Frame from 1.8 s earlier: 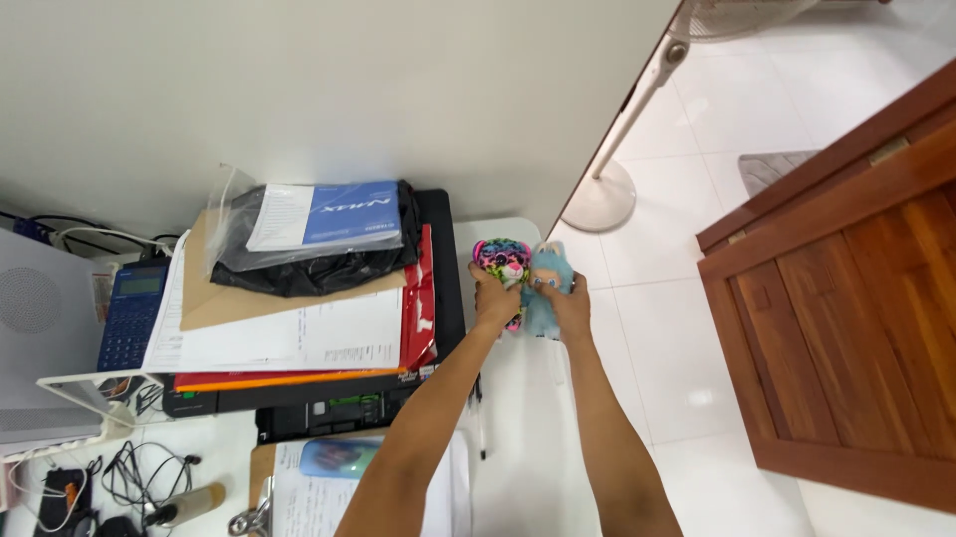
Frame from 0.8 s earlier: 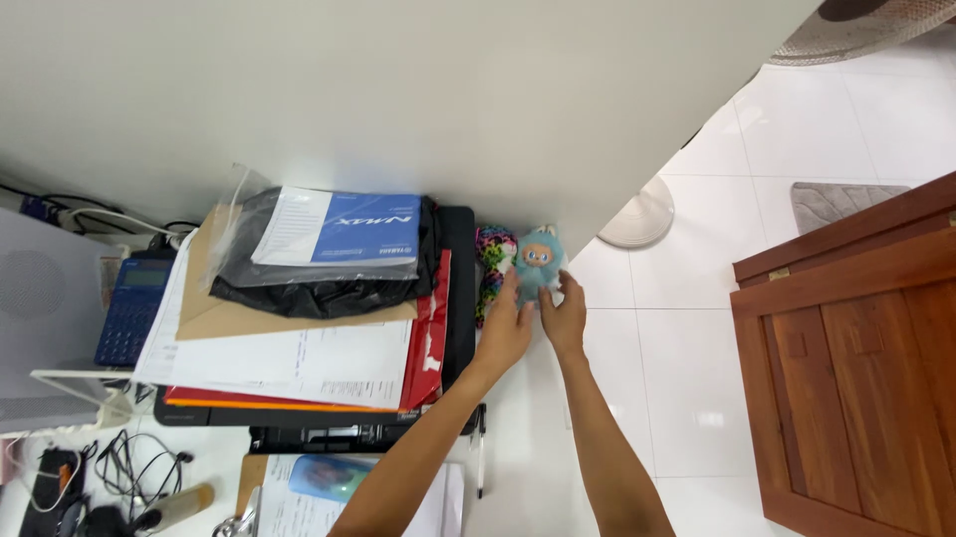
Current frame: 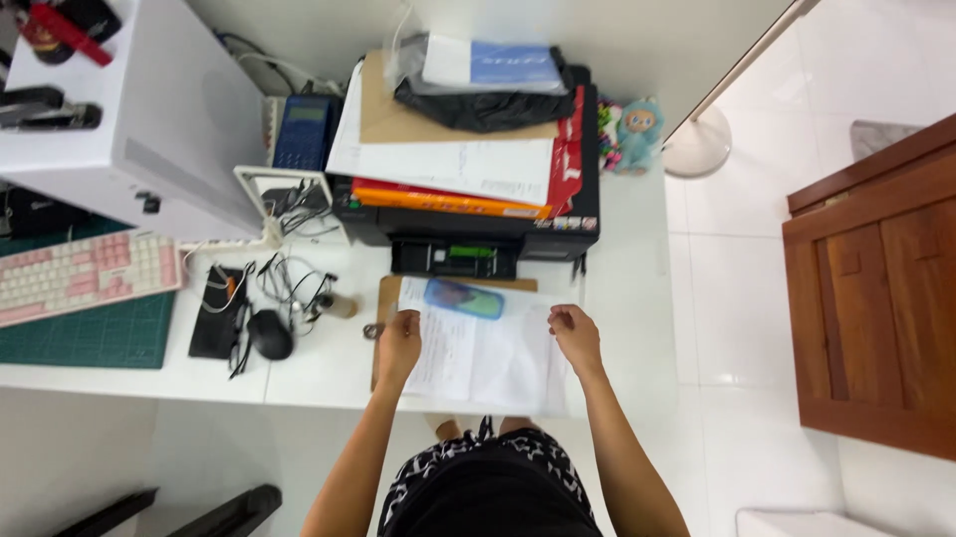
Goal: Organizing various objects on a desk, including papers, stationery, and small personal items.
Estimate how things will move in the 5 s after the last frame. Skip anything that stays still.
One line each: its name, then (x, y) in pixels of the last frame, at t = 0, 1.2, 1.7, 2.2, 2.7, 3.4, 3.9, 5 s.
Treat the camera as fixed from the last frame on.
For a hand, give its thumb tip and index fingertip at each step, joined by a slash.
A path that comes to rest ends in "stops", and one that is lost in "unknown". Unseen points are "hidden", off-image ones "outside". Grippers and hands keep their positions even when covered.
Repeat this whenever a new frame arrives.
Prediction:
translucent blue pencil case: (465, 300) (472, 305) (442, 324) (582, 314) (635, 297) (620, 303) (620, 303) (559, 308)
black and white pens: (581, 274) (581, 274) (581, 274) (581, 274) (581, 274) (586, 274) (574, 261) (595, 322)
left hand: (411, 318)/(413, 315) (361, 308)/(361, 317) (456, 314)/(449, 309) (486, 329)/(481, 320) (522, 336)/(517, 330) (541, 314)/(540, 308) (533, 312)/(533, 305) (564, 287)/(563, 295)
right hand: (554, 314)/(550, 309) (470, 328)/(491, 323) (451, 351)/(466, 325) (574, 333)/(589, 329) (637, 311)/(654, 310) (565, 291)/(577, 288) (562, 265)/(573, 261) (559, 337)/(583, 329)

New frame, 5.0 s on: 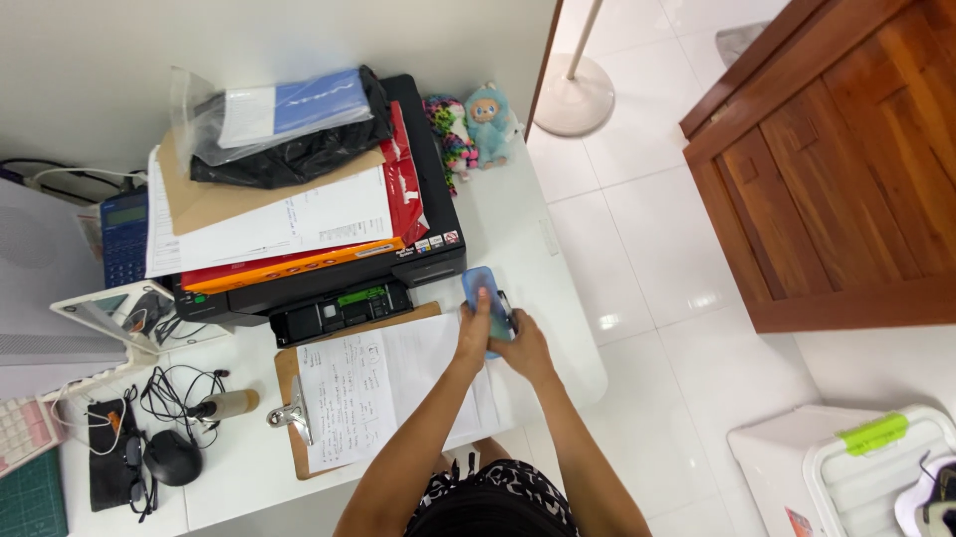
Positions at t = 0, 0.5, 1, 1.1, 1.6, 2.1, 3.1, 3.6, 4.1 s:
translucent blue pencil case: (485, 309) (484, 300) (493, 302) (494, 298) (474, 292) (469, 295) (458, 302) (511, 279) (525, 273)
black and white pens: (508, 315) (506, 313) (516, 309) (521, 307) (511, 273) (473, 299) hidden hidden hidden
left hand: (478, 288)/(485, 295) (492, 295)/(465, 282) (494, 293)/(472, 299) (484, 289)/(480, 296) (459, 282)/(459, 284) (456, 283)/(457, 285) (472, 279)/(452, 279) (458, 298)/(461, 293) (369, 377)/(376, 369)
right hand: (487, 339)/(510, 322) (497, 309)/(485, 319) (509, 303)/(491, 306) (518, 300)/(495, 307) (517, 281)/(511, 279) (490, 290)/(487, 274) (472, 297)/(464, 298) (503, 282)/(518, 288) (517, 276)/(544, 263)

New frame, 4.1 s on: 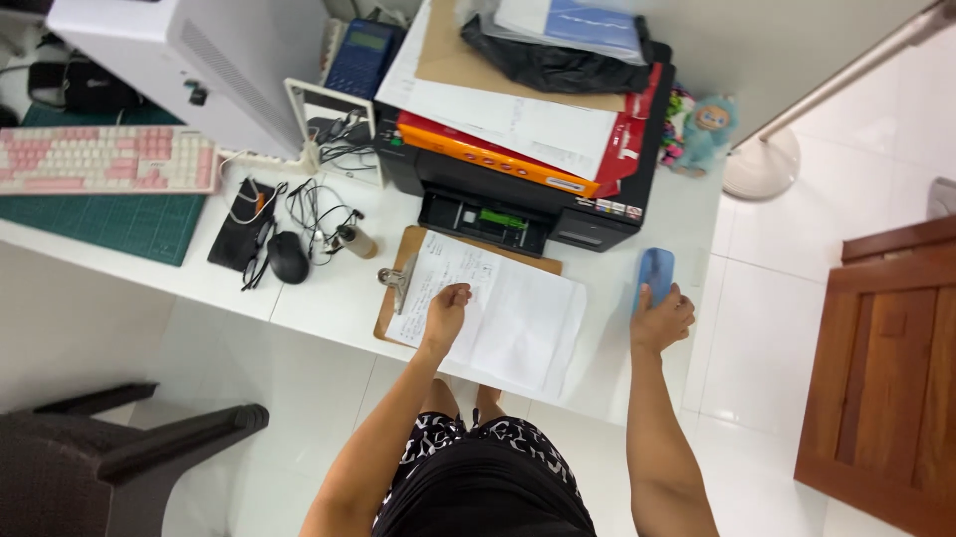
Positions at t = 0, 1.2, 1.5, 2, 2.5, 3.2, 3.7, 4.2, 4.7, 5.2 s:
translucent blue pencil case: (653, 286) (663, 319) stops
white handwritten and printed sheets: (487, 315) (497, 340) (508, 339) (556, 346) (491, 288) (486, 324) (470, 325) (459, 335) (441, 333) (450, 330)
left hand: (464, 291)/(470, 287) (401, 299)/(403, 306) (405, 298)/(411, 299) (418, 301)/(407, 302) (456, 318)/(462, 305) (436, 306)/(443, 307) (495, 337)/(489, 299) (460, 312)/(480, 304) (464, 309)/(480, 304) (442, 299)/(454, 298)
right hand: (640, 284)/(672, 288) (550, 347)/(590, 351) (586, 360)/(593, 353) (640, 364)/(641, 353) (539, 368)/(545, 352) (545, 322)/(549, 317) (493, 336)/(506, 321) (440, 354)/(479, 312) (460, 345)/(496, 308) (547, 325)/(535, 318)

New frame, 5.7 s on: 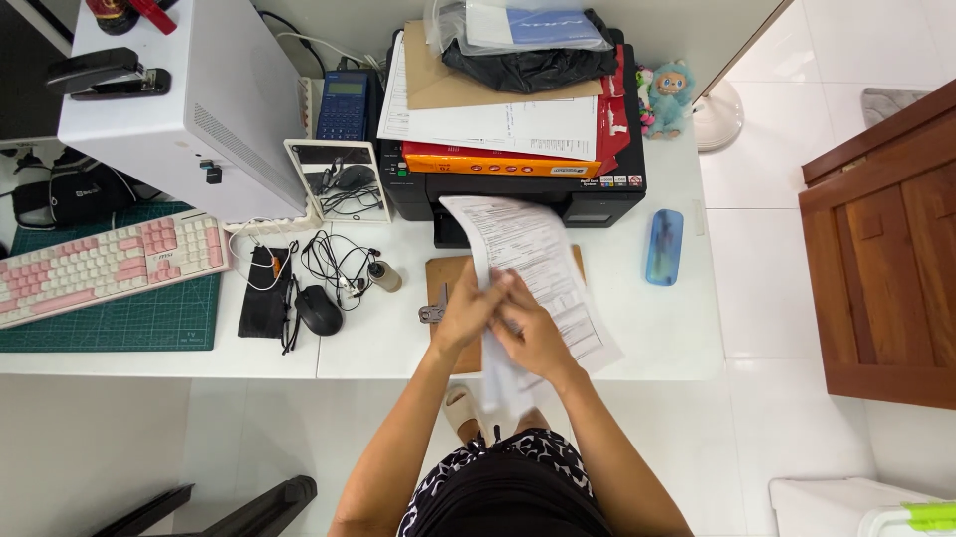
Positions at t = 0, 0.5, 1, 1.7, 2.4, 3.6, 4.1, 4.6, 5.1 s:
white handwritten and printed sheets: (526, 298) (517, 294) (518, 302) (527, 279) (506, 282) (519, 302) (515, 295) (516, 317) (496, 297)
left hand: (499, 274)/(498, 256) (475, 281)/(466, 260) (474, 309)/(476, 288) (470, 287)/(469, 263) (473, 254)/(473, 245) (497, 270)/(489, 255) (488, 271)/(485, 263) (484, 287)/(487, 278) (462, 277)/(461, 260)
right hand: (491, 315)/(491, 298) (573, 265)/(575, 257) (573, 281)/(574, 256) (571, 288)/(575, 263) (530, 292)/(528, 280) (537, 313)/(557, 262) (549, 285)/(541, 283) (558, 267)/(545, 276) (533, 284)/(527, 292)

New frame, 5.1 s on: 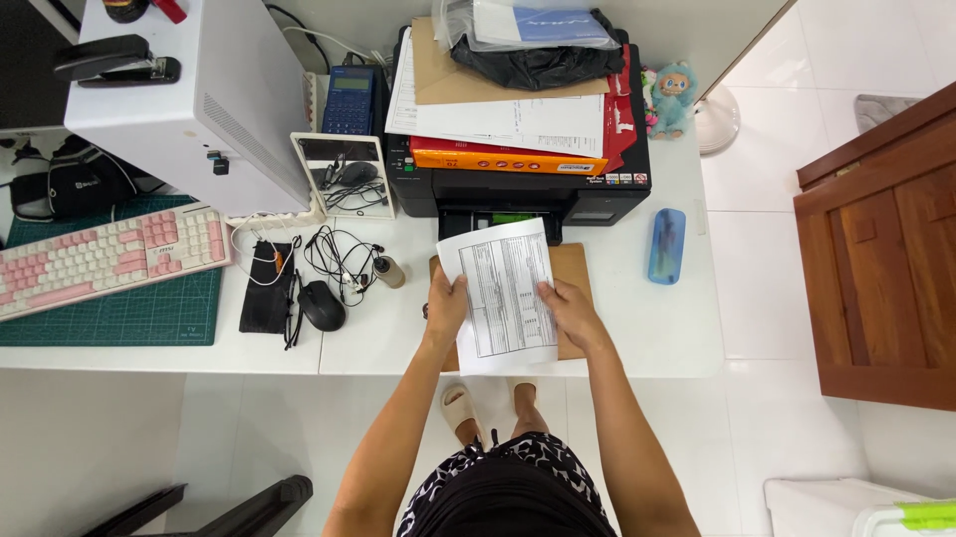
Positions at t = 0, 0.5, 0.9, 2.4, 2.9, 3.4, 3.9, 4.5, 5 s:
translucent blue pencil case: (666, 246) (666, 246) (666, 246) (666, 246) (666, 246) (666, 246) (666, 246) (666, 246) (678, 207)
white handwritten and printed sheets: (499, 295) (503, 303) (529, 307) (502, 291) (497, 291) (501, 291) (505, 295) (543, 292) (566, 276)
brown clipboard with metal clip: (512, 307) (512, 307) (512, 307) (512, 307) (512, 307) (512, 307) (537, 292) (583, 293) (601, 272)
left hand: (465, 275)/(465, 257) (466, 274)/(464, 260) (443, 293)/(433, 296) (438, 301)/(440, 299) (440, 299)/(442, 298) (448, 295)/(448, 296) (456, 303)/(450, 292) (491, 290)/(484, 281) (508, 278)/(504, 272)
right hand: (537, 283)/(530, 290) (538, 310)/(538, 297) (558, 303)/(554, 301) (531, 285)/(530, 284) (524, 286)/(523, 286) (526, 286)/(527, 287) (603, 294)/(625, 291) (571, 298)/(572, 306) (652, 226)/(697, 211)

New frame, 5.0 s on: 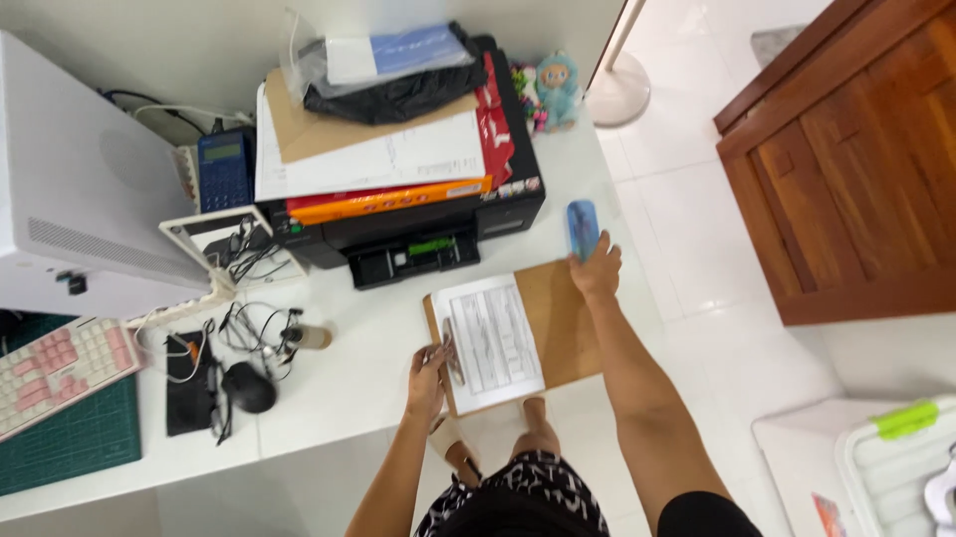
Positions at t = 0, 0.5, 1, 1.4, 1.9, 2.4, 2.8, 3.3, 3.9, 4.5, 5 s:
translucent blue pencil case: (584, 234) (629, 260) (627, 294) (610, 258) stops
white handwritten and printed sheets: (487, 342) (576, 322) (569, 297) stops
brown clipboard with metal clip: (512, 337) (601, 314) (599, 286) stops
small spray bottle with black cap: (308, 336) (308, 336) (308, 336) (308, 336) (303, 359) (300, 346) (267, 315) (102, 239) outside outside outside
left hand: (440, 351)/(438, 343) (518, 338)/(513, 333) (519, 338)/(498, 332) (353, 380)/(349, 374) (245, 388)/(244, 371) (225, 339)/(240, 330) (228, 315)/(260, 306) outside (16, 231)/outside outside outside
right hand: (570, 255)/(608, 229) (622, 286)/(649, 262) (623, 326)/(642, 290) (510, 319)/(511, 298) (314, 379)/(302, 332) (293, 364)/(307, 342) (272, 333)/(273, 306) (117, 238)/(157, 213) outside (45, 105)/(63, 88) outside

